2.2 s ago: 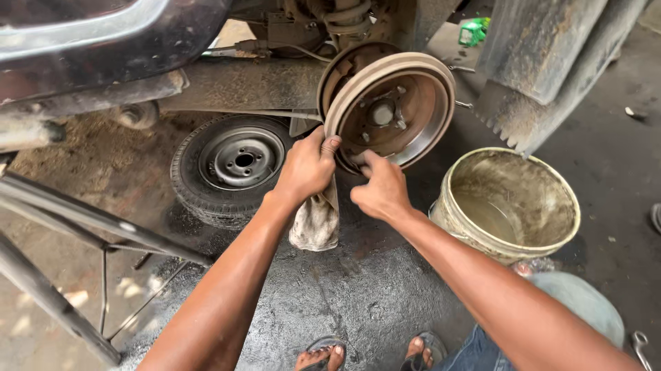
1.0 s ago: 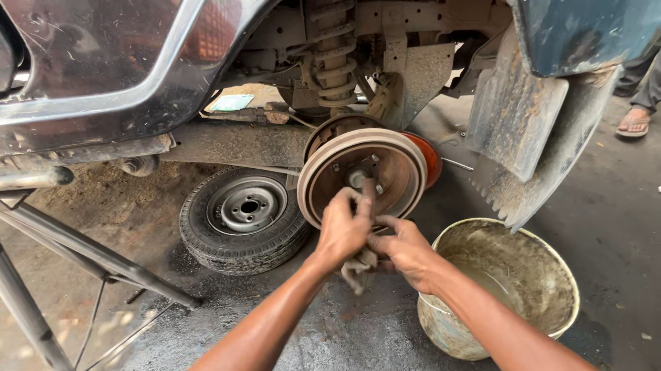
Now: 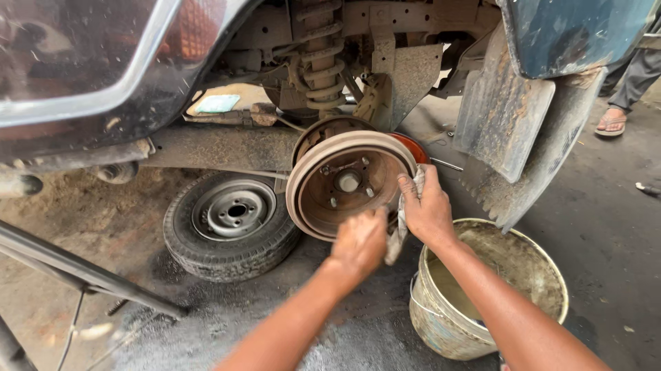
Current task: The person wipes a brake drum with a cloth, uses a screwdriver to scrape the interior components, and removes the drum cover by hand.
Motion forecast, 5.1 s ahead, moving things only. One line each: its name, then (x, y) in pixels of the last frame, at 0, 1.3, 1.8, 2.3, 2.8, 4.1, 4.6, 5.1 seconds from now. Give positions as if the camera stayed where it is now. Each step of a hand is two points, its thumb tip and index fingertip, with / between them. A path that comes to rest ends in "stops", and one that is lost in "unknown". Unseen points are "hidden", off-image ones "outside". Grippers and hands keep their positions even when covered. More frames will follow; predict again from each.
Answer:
rusty brake drum: (352, 185) (356, 185) (369, 178) (351, 191) (344, 190) (347, 185) stops
dirty white cloth: (403, 216) (407, 220) (413, 216) (411, 164) (379, 153) (404, 182) (406, 198) (405, 199)
left hand: (371, 234)/(374, 218) (341, 242)/(337, 245) (348, 238)/(341, 235) (339, 251)/(332, 247) (340, 254)/(337, 251) (335, 239)/(330, 240) (331, 238)/(326, 239) (351, 243)/(346, 237)
right hand: (402, 174)/(417, 167) (403, 174)/(416, 161) (418, 175)/(428, 172) (388, 163)/(406, 150) (365, 164)/(379, 141) (399, 152)/(406, 143) (414, 152)/(408, 159) (407, 161)/(406, 158)

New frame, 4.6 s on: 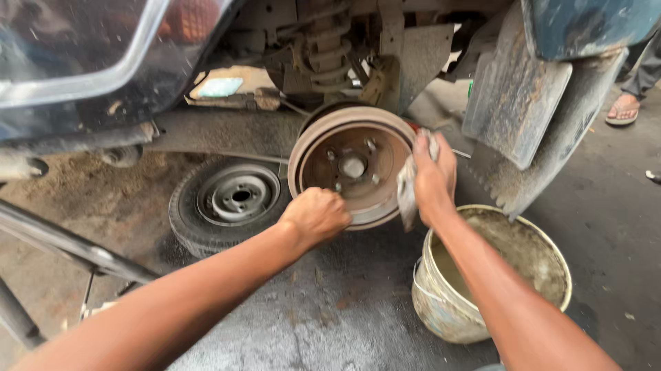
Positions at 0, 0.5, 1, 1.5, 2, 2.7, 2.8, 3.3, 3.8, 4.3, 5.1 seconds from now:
rusty brake drum: (353, 168) (352, 168) (351, 170) (354, 168) (339, 169) (356, 170) (351, 170) (354, 162) (353, 167) (354, 167) (341, 167)
dirty white cloth: (410, 183) (409, 184) (406, 192) (407, 189) (392, 200) (406, 197) (406, 181) (405, 198) (402, 202) (400, 202) (384, 219)
left hand: (333, 223)/(327, 224) (353, 228)/(347, 222) (372, 226)/(369, 221) (381, 219)/(382, 216) (358, 221)/(358, 221) (341, 225)/(333, 230) (355, 230)/(350, 234) (362, 222)/(357, 225) (377, 219)/(375, 220) (355, 222)/(347, 229) (363, 219)/(361, 224)
right hand: (420, 136)/(414, 143) (413, 145)/(411, 142) (413, 151)/(415, 151) (410, 151)/(414, 147) (396, 161)/(411, 143) (412, 156)/(417, 156) (402, 144)/(411, 140) (408, 157)/(423, 145) (407, 159)/(420, 150) (408, 162)/(431, 152) (404, 173)/(397, 170)

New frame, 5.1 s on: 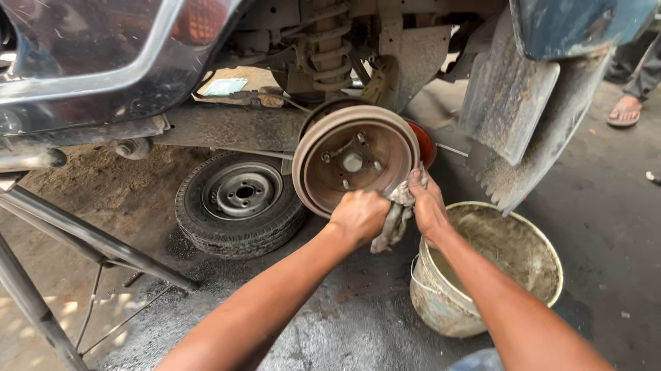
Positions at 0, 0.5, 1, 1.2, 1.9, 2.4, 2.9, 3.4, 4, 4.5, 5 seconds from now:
rusty brake drum: (355, 163) (378, 161) (376, 162) (369, 154) (376, 158) (372, 153) (371, 165) (374, 164) (372, 162) (371, 156) (362, 151)
dirty white cloth: (396, 213) (411, 206) (410, 206) (413, 180) (413, 200) (414, 200) (411, 208) (413, 203) (412, 205) (416, 203) (407, 121)
left hand: (376, 213)/(373, 218) (364, 211)/(357, 213) (343, 198)/(337, 198) (359, 221)/(362, 217) (357, 214)/(352, 216) (367, 220)/(360, 225) (370, 217)/(367, 217) (367, 215)/(364, 216) (376, 214)/(365, 217) (388, 213)/(384, 216) (397, 219)/(397, 216)
right hand: (416, 169)/(409, 167) (429, 169)/(425, 174) (426, 168)/(421, 171) (416, 138)/(417, 133) (430, 158)/(429, 164) (424, 159)/(428, 160) (423, 161)/(426, 163) (424, 160)/(427, 167) (424, 160)/(426, 167) (426, 158)/(426, 160) (389, 123)/(404, 116)

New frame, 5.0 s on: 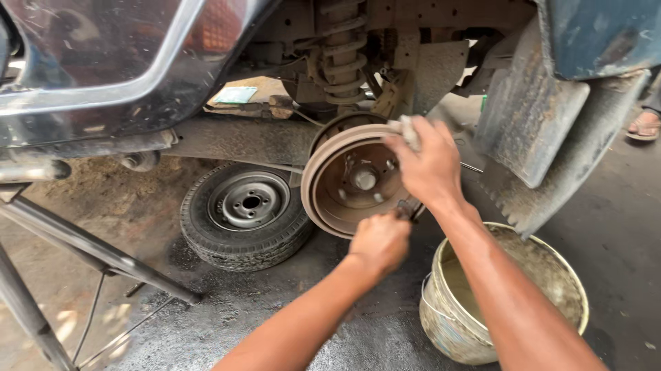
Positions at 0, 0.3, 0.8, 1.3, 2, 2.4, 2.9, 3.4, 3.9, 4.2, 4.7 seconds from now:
dirty white cloth: (408, 135) (423, 200) (419, 214) (426, 237) (356, 269) (364, 284) (369, 305) (389, 326) (348, 301) (332, 295) (347, 313)
small brown sandpaper piece: (404, 209) hidden hidden hidden hidden hidden hidden hidden (326, 301) (324, 307) (319, 317)
green-handled screwdriver: hidden hidden hidden hidden hidden hidden outside outside (408, 346) (380, 264) (382, 258)
left hand: (397, 235)/(397, 231) (360, 237)/(351, 241) (378, 236)/(372, 240) (362, 236)/(358, 238) (354, 276)/(359, 247) (366, 282)/(364, 256) (380, 296)/(396, 281) (396, 327)/(389, 318) (367, 306)/(391, 277) (390, 276)/(378, 262) (397, 259)/(389, 261)
right hand: (389, 137)/(405, 129) (437, 148)/(428, 157) (447, 174)/(440, 173) (427, 206)/(446, 198) (355, 249)/(350, 253) (398, 274)/(399, 255) (432, 367)/(430, 353) outside (401, 310)/(401, 309) (406, 226)/(397, 229) (433, 195)/(427, 197)

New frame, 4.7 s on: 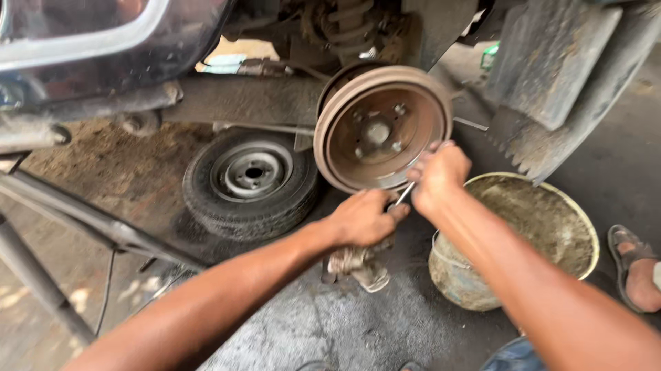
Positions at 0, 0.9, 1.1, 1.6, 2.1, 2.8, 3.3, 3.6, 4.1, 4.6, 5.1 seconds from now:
rusty brake drum: (382, 131) (382, 131) (382, 131) (382, 131) (382, 131) (366, 130) (367, 128) (364, 134) (363, 132) (369, 127) (363, 130)
dirty white cloth: (357, 264) (289, 246) (301, 248) (288, 246) (288, 242) (270, 190) (262, 192) (255, 198) (258, 197) (262, 195) (260, 214)
small brown sandpaper piece: (328, 271) (314, 266) stops
green-handled screwdriver: (393, 206) (339, 211) (343, 210) (335, 210) (336, 208) (418, 136) (394, 163) (385, 162) (401, 156) (374, 163) (381, 170)
left hand: (408, 208)/(398, 212) (346, 239)/(336, 212) (354, 233)/(341, 207) (340, 235)/(331, 214) (344, 234)/(344, 190) (316, 138)/(297, 127) (314, 135)/(302, 124) (310, 142)/(298, 132) (309, 139)/(296, 129) (312, 136)/(301, 122) (312, 166)/(300, 150)
right hand: (440, 146)/(434, 148) (367, 209)/(363, 204) (365, 213)/(361, 207) (370, 217)/(377, 214) (357, 215)/(354, 208) (382, 162)/(392, 155) (365, 171)/(374, 172) (359, 171)/(364, 171) (358, 169)/(362, 171) (344, 172)/(355, 174) (351, 175)/(362, 173)

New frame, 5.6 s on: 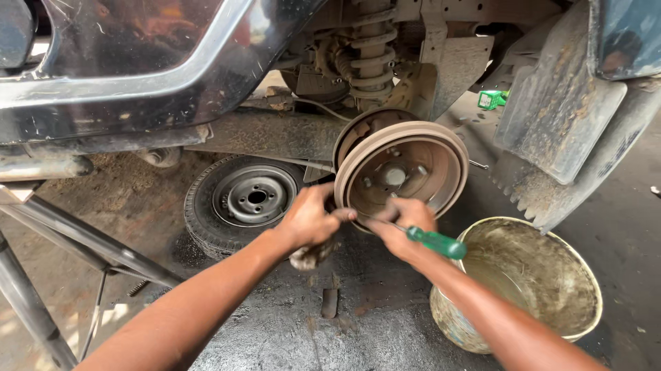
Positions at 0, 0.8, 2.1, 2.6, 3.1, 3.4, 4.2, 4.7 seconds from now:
dirty white cloth: (309, 256) (296, 267) (300, 250) (312, 211) (317, 212) (322, 214) hidden hidden
green-handled screwdriver: (412, 233) (430, 240) (408, 263) (470, 237) (463, 234) (450, 241) (468, 248) (447, 245)
left hand: (355, 212)/(348, 192) (357, 222)/(341, 196) (352, 198)/(336, 180) (373, 159)/(351, 157) (372, 157)/(362, 156) (372, 158)/(353, 166) (352, 198)/(340, 200) (350, 182)/(334, 172)
right hand: (372, 224)/(383, 222) (398, 226)/(402, 221) (401, 234)/(385, 223) (420, 218)/(425, 204) (418, 221)/(413, 220) (413, 232)/(415, 229) (419, 237)/(419, 225) (405, 234)/(402, 227)

